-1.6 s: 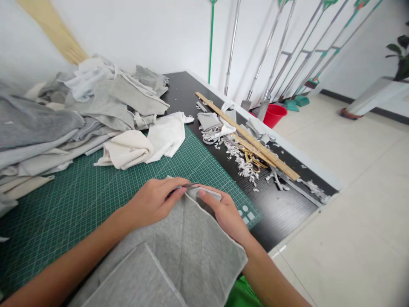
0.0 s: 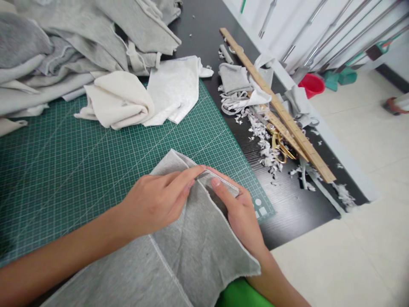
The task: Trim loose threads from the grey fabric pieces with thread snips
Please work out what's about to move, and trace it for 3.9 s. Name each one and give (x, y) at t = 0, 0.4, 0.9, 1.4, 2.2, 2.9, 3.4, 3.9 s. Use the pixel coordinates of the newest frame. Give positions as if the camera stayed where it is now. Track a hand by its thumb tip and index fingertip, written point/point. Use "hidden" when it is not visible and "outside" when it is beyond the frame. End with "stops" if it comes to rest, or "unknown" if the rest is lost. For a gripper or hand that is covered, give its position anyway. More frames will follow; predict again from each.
grey fabric piece: (180, 242) (180, 241) (180, 243) (180, 246) (181, 244) (179, 239) (171, 233) (173, 224)
thread snips: (194, 177) (193, 178) (194, 181) (195, 181) (192, 173) (184, 178) (178, 174) (177, 170)
left hand: (188, 185)/(203, 168) (189, 185)/(203, 167) (188, 188)/(204, 169) (191, 190)/(205, 168) (196, 177)/(207, 159) (181, 185)/(195, 170) (173, 182)/(186, 165) (173, 177)/(184, 162)
right hand: (213, 177)/(205, 170) (213, 177)/(205, 170) (212, 178)/(205, 170) (212, 180)/(206, 170) (208, 182)/(202, 172) (206, 182)/(201, 176) (198, 174)/(197, 173) (201, 176)/(200, 180)

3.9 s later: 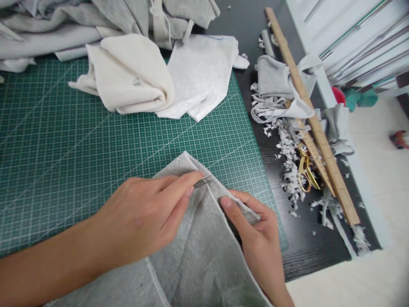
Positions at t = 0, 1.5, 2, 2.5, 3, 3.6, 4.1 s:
grey fabric piece: (182, 258) (179, 253) (173, 255) (173, 247) (174, 245) (175, 247) (174, 248)
thread snips: (193, 185) (183, 174) (185, 178) (189, 181) (191, 181) (196, 182) (185, 171)
left hand: (188, 195)/(203, 176) (188, 177)/(201, 163) (184, 182)/(200, 169) (184, 189)/(200, 171) (185, 189)/(202, 170) (190, 189)/(205, 171) (187, 175)/(203, 160)
right hand: (221, 198)/(217, 199) (231, 202)/(223, 193) (203, 185)/(208, 200) (208, 187)/(217, 204) (208, 187)/(217, 205) (209, 188)/(211, 205) (208, 190)/(215, 211)

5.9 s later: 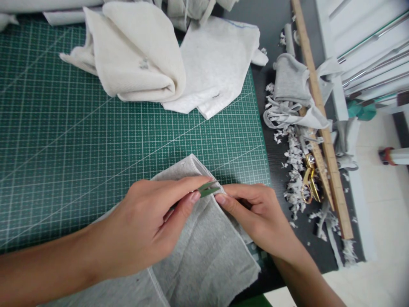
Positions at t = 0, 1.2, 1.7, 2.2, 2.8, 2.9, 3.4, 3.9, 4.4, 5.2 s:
grey fabric piece: (176, 259) (179, 265) (177, 270) (178, 260) (170, 251) (171, 250) (177, 245) (175, 252) (177, 254) (183, 260)
thread snips: (196, 193) (204, 199) (188, 178) (191, 184) (186, 177) (186, 178) (191, 183) (193, 184) (196, 185) (189, 195)
left hand: (194, 199)/(216, 183) (192, 201)/(216, 187) (189, 184)/(211, 159) (194, 187)/(213, 174) (186, 180)/(202, 166) (184, 182)/(201, 168) (181, 189)/(202, 174) (179, 191)/(202, 175) (189, 191)/(206, 173) (188, 198)/(205, 189)
right hand: (215, 197)/(208, 208) (215, 206)/(218, 226) (214, 202)/(225, 228) (218, 203)/(216, 221) (204, 183)/(199, 195) (204, 186)/(198, 194) (208, 188)/(199, 193) (208, 191)/(199, 195) (207, 195)/(213, 209) (212, 209)/(210, 214)

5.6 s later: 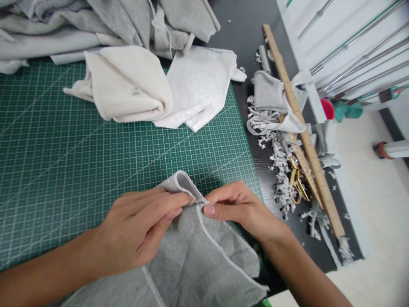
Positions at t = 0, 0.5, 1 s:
grey fabric piece: (175, 267) (178, 285) (175, 276)
thread snips: (182, 206) (185, 213) (183, 207)
right hand: (202, 213)/(199, 221) (202, 224)/(202, 230) (206, 214)/(204, 215)

